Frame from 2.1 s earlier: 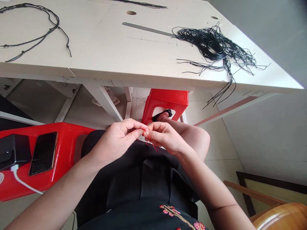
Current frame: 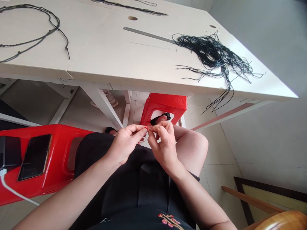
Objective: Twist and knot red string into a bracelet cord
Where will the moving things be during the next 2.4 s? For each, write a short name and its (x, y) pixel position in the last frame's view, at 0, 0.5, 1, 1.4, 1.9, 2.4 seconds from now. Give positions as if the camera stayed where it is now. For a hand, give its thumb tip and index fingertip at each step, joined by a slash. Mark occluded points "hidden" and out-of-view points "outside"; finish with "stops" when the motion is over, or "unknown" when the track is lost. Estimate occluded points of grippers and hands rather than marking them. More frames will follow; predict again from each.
thin red string: (147, 128) (148, 130) (148, 132) (143, 132) (147, 135) (151, 134)
left hand: (150, 128)/(149, 129) (146, 126)/(145, 129) (143, 126)/(144, 129) (140, 122)/(139, 125) (150, 131)/(150, 131) (154, 134)/(151, 134)
right hand: (151, 130)/(149, 134) (153, 136)/(153, 134) (157, 140)/(160, 138) (152, 154)/(150, 159) (149, 133)/(147, 135) (156, 126)/(154, 129)

